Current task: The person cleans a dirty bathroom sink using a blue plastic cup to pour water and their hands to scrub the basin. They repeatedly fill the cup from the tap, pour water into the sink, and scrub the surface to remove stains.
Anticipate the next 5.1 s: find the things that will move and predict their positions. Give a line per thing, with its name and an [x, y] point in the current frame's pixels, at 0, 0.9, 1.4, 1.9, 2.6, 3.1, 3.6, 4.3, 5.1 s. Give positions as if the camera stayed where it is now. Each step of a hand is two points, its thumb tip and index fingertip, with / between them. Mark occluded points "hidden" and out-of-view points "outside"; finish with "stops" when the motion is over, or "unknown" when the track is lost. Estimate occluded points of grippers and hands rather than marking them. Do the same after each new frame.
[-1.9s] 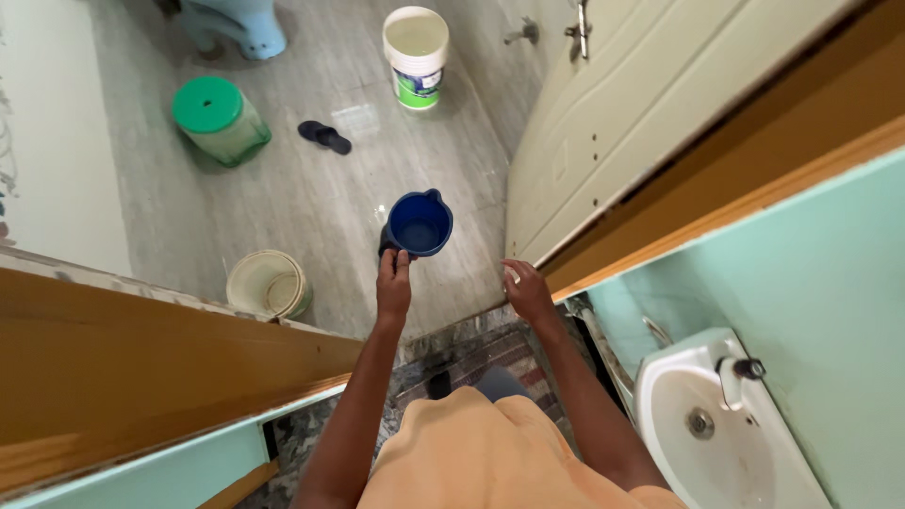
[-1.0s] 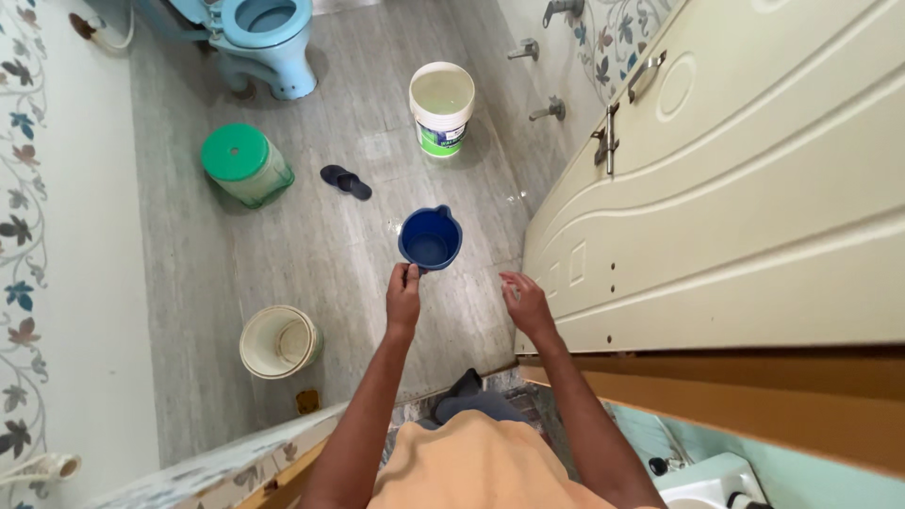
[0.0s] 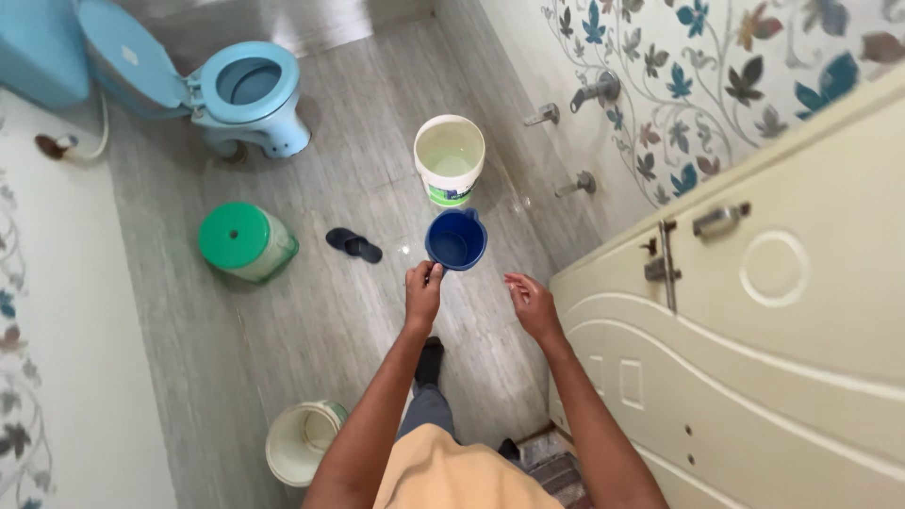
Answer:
blue plastic cup: [455, 239] [459, 47] [377, 88] [377, 88] [377, 88] hidden hidden hidden hidden
left hand: [438, 266]/[437, 270] [435, 109]/[417, 111] [439, 148]/[436, 147] [502, 187]/[503, 172] [760, 491]/[781, 490] outside outside outside outside
right hand: [511, 285]/[508, 274] [503, 265]/[500, 258] [492, 262]/[492, 256] [545, 268]/[549, 259] outside outside outside outside outside

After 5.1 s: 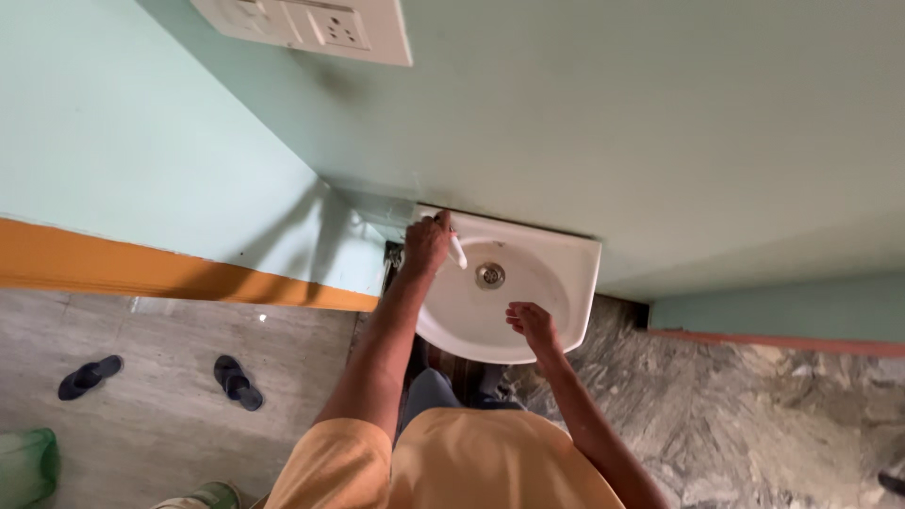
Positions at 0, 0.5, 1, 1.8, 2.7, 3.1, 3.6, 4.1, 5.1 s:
black tap knob: [438, 222] [430, 215] [423, 216] [389, 131] stops
left hand: [455, 232]/[439, 217] [447, 211]/[425, 214] [437, 213]/[427, 238] [471, 316]/[462, 281] [462, 315]/[463, 282] [457, 299]/[439, 270] [458, 303]/[453, 274] [432, 281]/[425, 271] [395, 234]/[398, 232]
right hand: [520, 304]/[510, 304] [492, 282]/[483, 282] [495, 276]/[485, 279] [473, 321]/[485, 284] [479, 314]/[478, 280] [474, 298]/[488, 263] [466, 300]/[466, 270] [441, 264]/[470, 235] [479, 236]/[471, 228]

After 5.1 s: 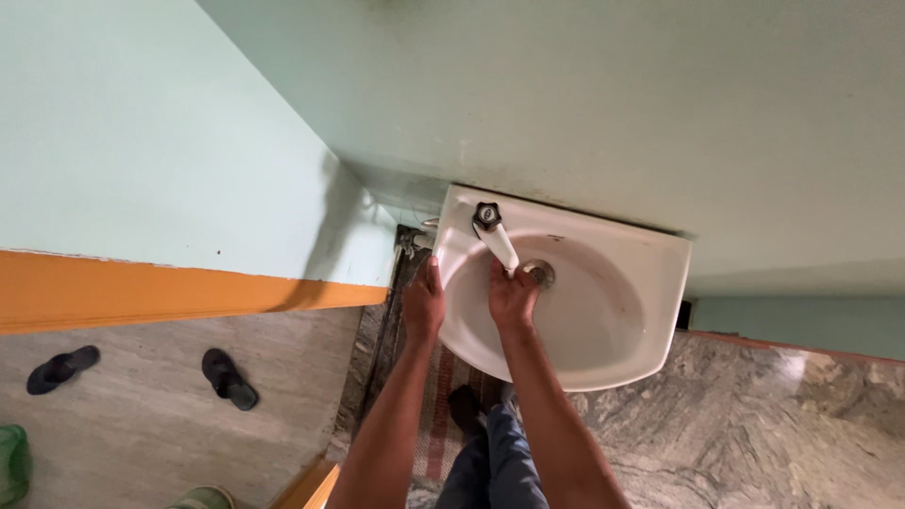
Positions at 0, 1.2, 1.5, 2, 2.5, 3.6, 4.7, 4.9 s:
left hand: [432, 261]/[433, 255] [432, 250]/[435, 236] [447, 246]/[439, 226] [456, 248]/[448, 224] stops
right hand: [523, 262]/[512, 251] [419, 232]/[480, 224] [454, 219]/[487, 231] [484, 212]/[506, 227] [482, 213]/[496, 223] [560, 230]/[581, 210] [571, 239]/[589, 207] [542, 237]/[555, 203]

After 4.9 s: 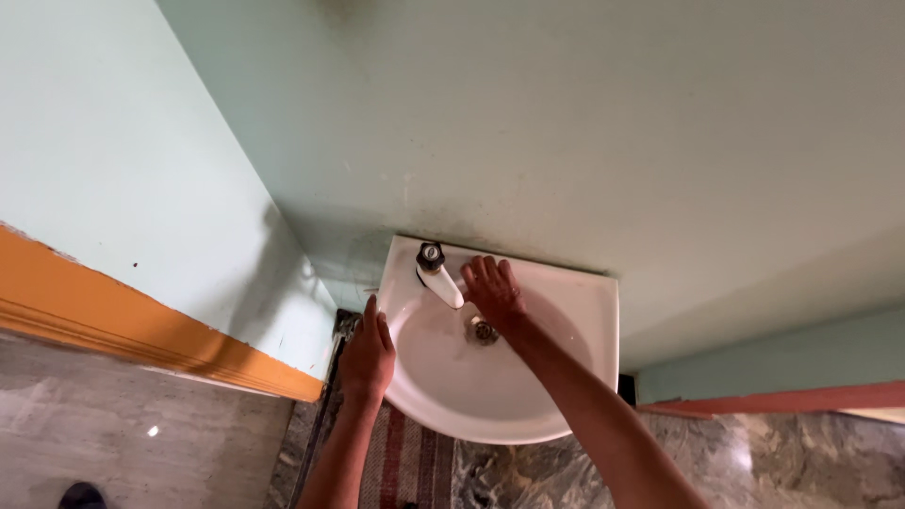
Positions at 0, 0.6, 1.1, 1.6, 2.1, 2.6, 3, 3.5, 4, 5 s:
left hand: [382, 316]/[371, 296] [378, 314]/[366, 295] [378, 315]/[367, 298] [378, 314]/[366, 298] [383, 317]/[372, 302] [381, 319]/[369, 304] [375, 320]/[365, 304] [378, 317]/[368, 301] [378, 321]/[367, 303] [392, 337]/[386, 297]
right hand: [468, 296]/[475, 262] [475, 287]/[465, 261] [451, 279]/[459, 256] [433, 299]/[441, 289] [451, 292]/[439, 290] [449, 289]/[439, 286] [480, 287]/[473, 280] [524, 304]/[520, 292] [551, 356]/[533, 318] [526, 298]/[490, 284]

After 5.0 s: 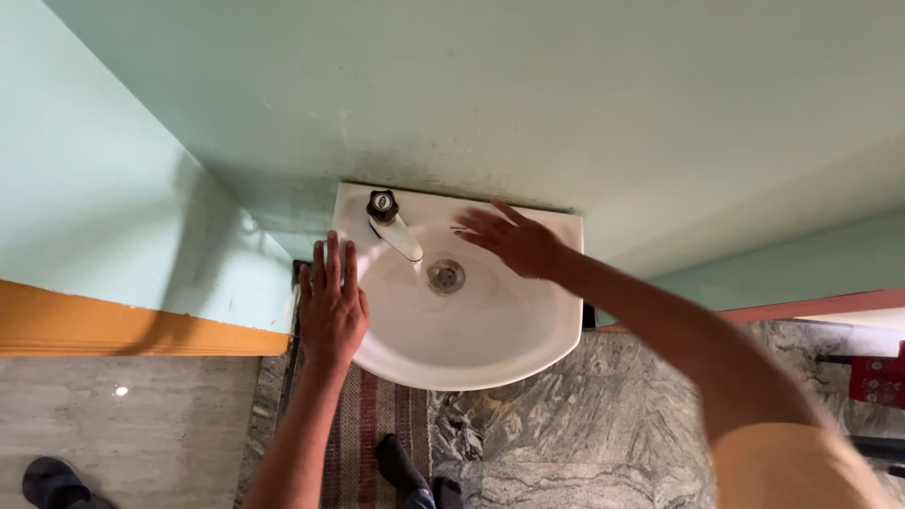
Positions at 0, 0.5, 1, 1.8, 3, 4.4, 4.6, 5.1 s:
left hand: [356, 283]/[348, 241] [346, 282]/[339, 241] [346, 279]/[335, 237] [447, 320]/[436, 273] [464, 306]/[452, 272] [378, 301]/[376, 296] [378, 302]/[373, 295] [377, 310]/[372, 298]
right hand: [498, 243]/[460, 228] [510, 329]/[510, 287] [478, 384]/[503, 328] [447, 318]/[460, 269] [463, 303]/[458, 266] [429, 209]/[468, 231] [438, 201]/[470, 231] [416, 212]/[460, 219]

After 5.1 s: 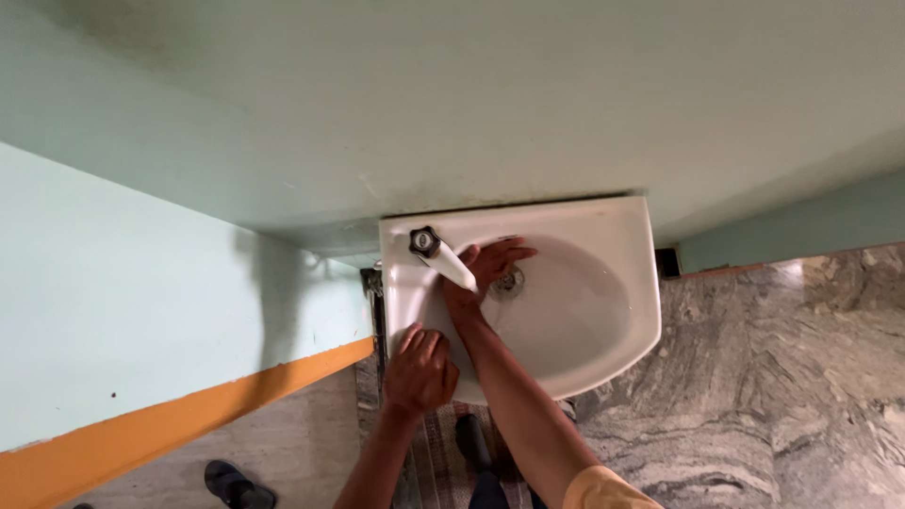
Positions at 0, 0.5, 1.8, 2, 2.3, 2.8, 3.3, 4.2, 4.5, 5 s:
left hand: [450, 355]/[443, 341] [479, 382]/[454, 341] [507, 375]/[465, 345] [508, 374]/[487, 339] [528, 376]/[508, 326] [534, 336]/[515, 286] [480, 346]/[447, 311] [509, 350]/[494, 306] [521, 343]/[506, 306] [495, 345]/[466, 315]
right hand: [474, 238]/[523, 236] [550, 340]/[546, 291] [547, 367]/[582, 328] [545, 378]/[567, 334] [524, 368]/[532, 312] [530, 331]/[521, 296] [544, 331]/[555, 285] [509, 345]/[516, 299] [529, 347]/[514, 304] [497, 345]/[508, 306]

